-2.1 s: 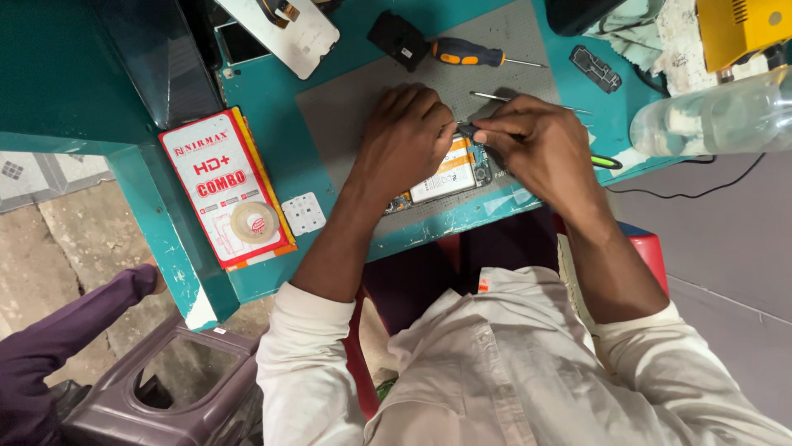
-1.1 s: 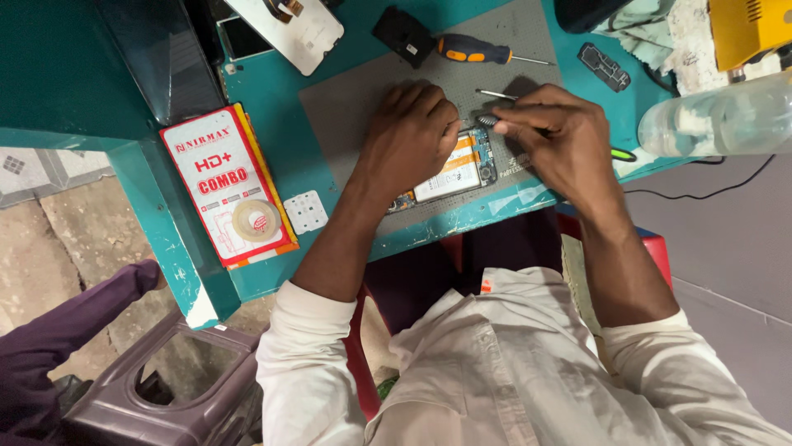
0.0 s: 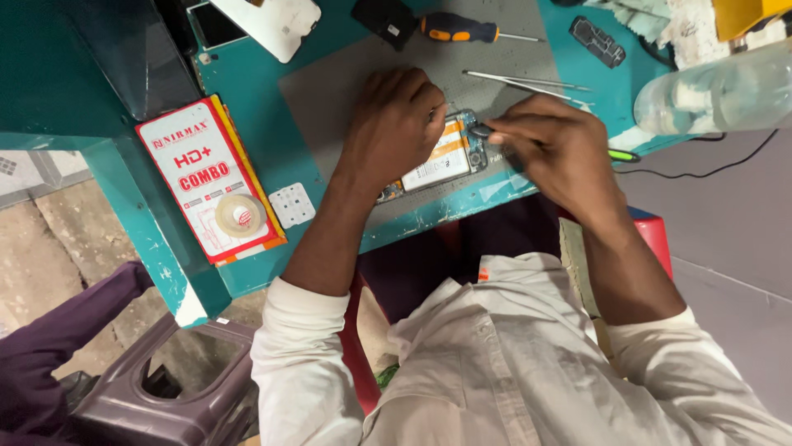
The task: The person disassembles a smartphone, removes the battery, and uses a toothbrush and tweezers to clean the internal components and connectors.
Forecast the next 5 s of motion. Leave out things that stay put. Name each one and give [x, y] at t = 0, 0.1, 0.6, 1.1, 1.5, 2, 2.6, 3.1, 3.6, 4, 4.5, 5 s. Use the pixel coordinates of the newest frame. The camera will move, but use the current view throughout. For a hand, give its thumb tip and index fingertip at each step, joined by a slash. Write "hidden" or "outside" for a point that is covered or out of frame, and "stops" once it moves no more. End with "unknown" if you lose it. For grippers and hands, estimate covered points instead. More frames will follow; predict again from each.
green and black toothbrush: [557, 144] [556, 160] [563, 169] [565, 148] [572, 125] [570, 151] [555, 162] [560, 154] [571, 164] [582, 108] [585, 53] [570, 48]
metal tweezers: [528, 83] [528, 83] [528, 83] [528, 83] [528, 83] [528, 83] [528, 83] [528, 83] [528, 83] [528, 83] [528, 83] [523, 43]
right hand: [498, 141]/[490, 127] [492, 153]/[487, 139] [498, 163]/[494, 149] [505, 150]/[495, 135] [512, 129]/[498, 120] [516, 158]/[501, 142] [506, 172]/[490, 154] [506, 162]/[495, 147] [511, 172]/[502, 153] [547, 102]/[546, 68] [548, 61]/[543, 41] [550, 95]/[557, 82]

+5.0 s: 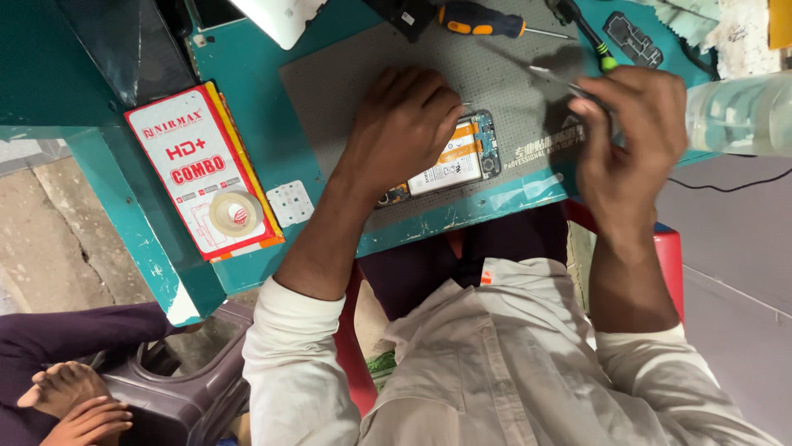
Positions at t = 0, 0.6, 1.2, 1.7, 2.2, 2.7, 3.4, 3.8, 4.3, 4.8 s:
metal tweezers: [563, 84] [572, 181] [570, 205] [560, 207] [546, 211] [580, 177] [570, 179] stops
right hand: [577, 104]/[587, 92] [572, 172]/[583, 176] [570, 191]/[582, 199] [560, 194]/[567, 202] [544, 202]/[556, 212] [576, 171]/[589, 171] [563, 184]/[586, 175] [557, 190]/[583, 182] stops

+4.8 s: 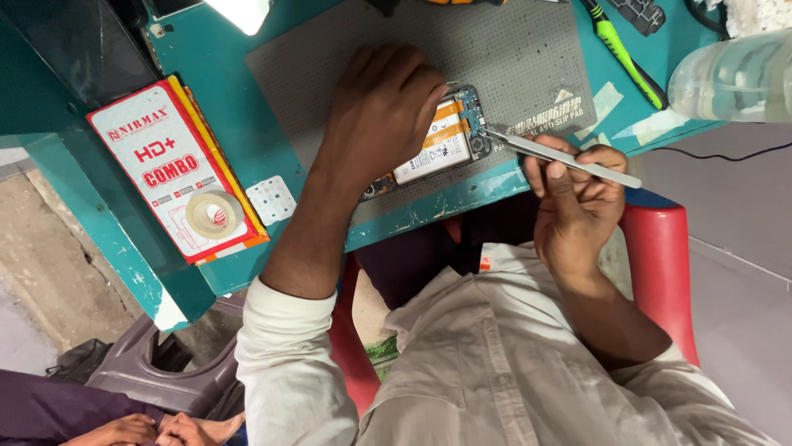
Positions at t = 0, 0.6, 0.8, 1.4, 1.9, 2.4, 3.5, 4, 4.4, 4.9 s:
metal tweezers: [562, 157] [577, 146] [576, 148] [568, 147] [572, 146] [566, 169] [559, 155] [561, 157] [559, 155] [556, 161]
left hand: [442, 89]/[433, 89] [451, 111]/[456, 101] [426, 113]/[450, 98] [429, 110]/[447, 101] [443, 103]/[455, 98] [448, 124]/[451, 105] [451, 132]/[471, 94] [453, 134]/[463, 96] [449, 132]/[459, 93] [449, 130]/[456, 91]
right hand: [558, 164]/[581, 161] [571, 152]/[600, 144] [568, 154]/[597, 147] [560, 153]/[584, 142] [562, 151]/[587, 139] [550, 173]/[580, 168] [553, 160]/[579, 156] [554, 160]/[580, 154] [551, 159]/[577, 151] [549, 165]/[578, 158]

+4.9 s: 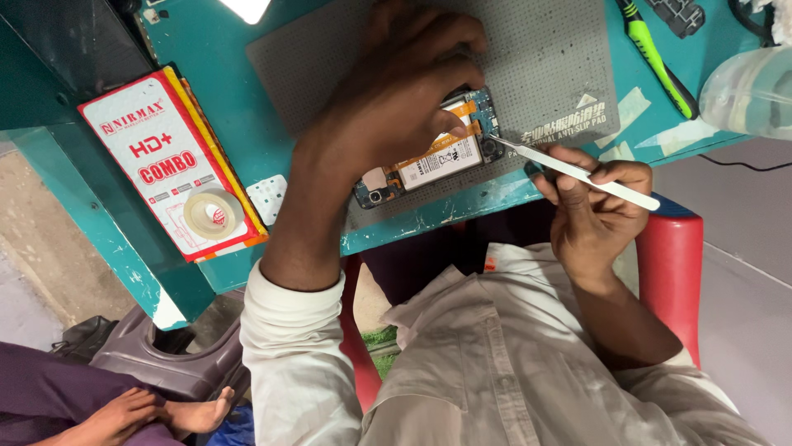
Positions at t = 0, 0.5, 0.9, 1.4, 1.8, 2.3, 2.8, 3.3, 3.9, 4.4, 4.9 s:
metal tweezers: [574, 172] [581, 168] [610, 141] [623, 102] [617, 104] [621, 103] [622, 77] [614, 52] [574, 42] [552, 46] [508, 44]
left hand: [463, 136]/[474, 95] [447, 125]/[449, 104] [445, 120]/[440, 111] [443, 122]/[436, 107] [443, 118]/[437, 108] [437, 113]/[432, 111] [447, 124]/[449, 105] [443, 121]/[447, 106] [447, 124]/[449, 105] [450, 127]/[446, 106] [450, 127]/[441, 109]
right hand: [567, 176]/[599, 171] [576, 176]/[607, 170] [594, 141]/[631, 140] [600, 97]/[653, 82] [594, 97]/[646, 82] [595, 94]/[646, 81] [581, 74]/[619, 64] [591, 46]/[632, 20] [570, 29]/outside [565, 21]/[581, 4] [546, 1]/outside

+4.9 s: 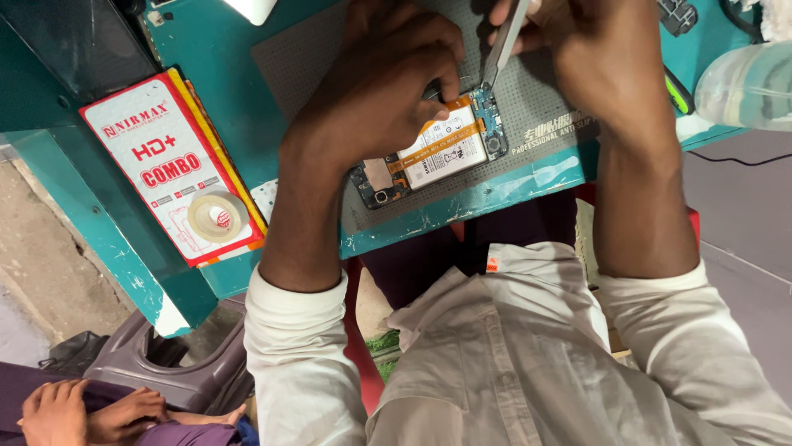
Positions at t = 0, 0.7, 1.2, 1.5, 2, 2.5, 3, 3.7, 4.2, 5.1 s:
metal tweezers: [512, 27] [508, 30] [517, 28] [524, 27] [626, 36] [559, 106] stops
small blue circuit board: [489, 114] [489, 114] [493, 114] [493, 114] [500, 110] [504, 89] [492, 8] outside outside outside
left hand: [451, 123]/[442, 105] [440, 113]/[462, 76] [481, 101]/[475, 88] [482, 101]/[480, 89] [480, 99]/[476, 95] [477, 84]/[467, 74] [450, 20]/outside [478, 19]/outside [477, 24]/outside [466, 12]/outside
right hand: outside [528, 32]/[507, 2] outside outside [628, 37]/[629, 9] [583, 89]/[576, 59] [518, 10]/[512, 27] [534, 5]/[523, 29] [540, 0]/[524, 27] [492, 24]/outside

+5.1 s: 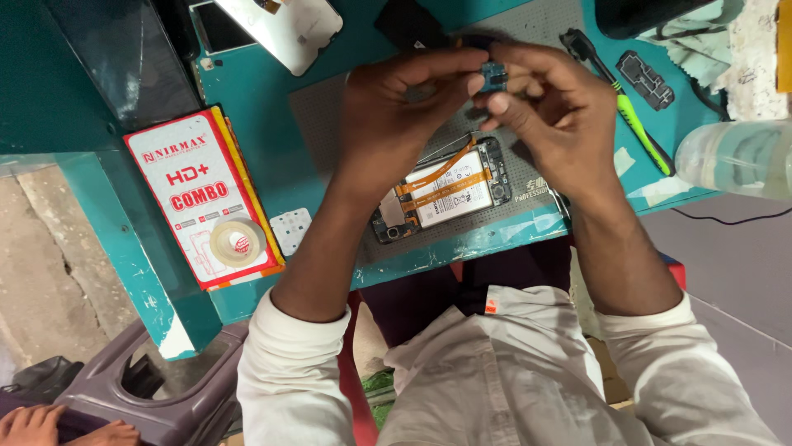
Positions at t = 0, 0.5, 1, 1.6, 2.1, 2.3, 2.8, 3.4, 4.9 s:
left hand: [476, 84]/[475, 56] [476, 87]/[481, 65] [481, 87]/[487, 64] stops
right hand: [497, 95]/[494, 61] [498, 81]/[494, 68] [503, 81]/[499, 69] [493, 83]/[501, 78] [496, 81]/[502, 80] stops

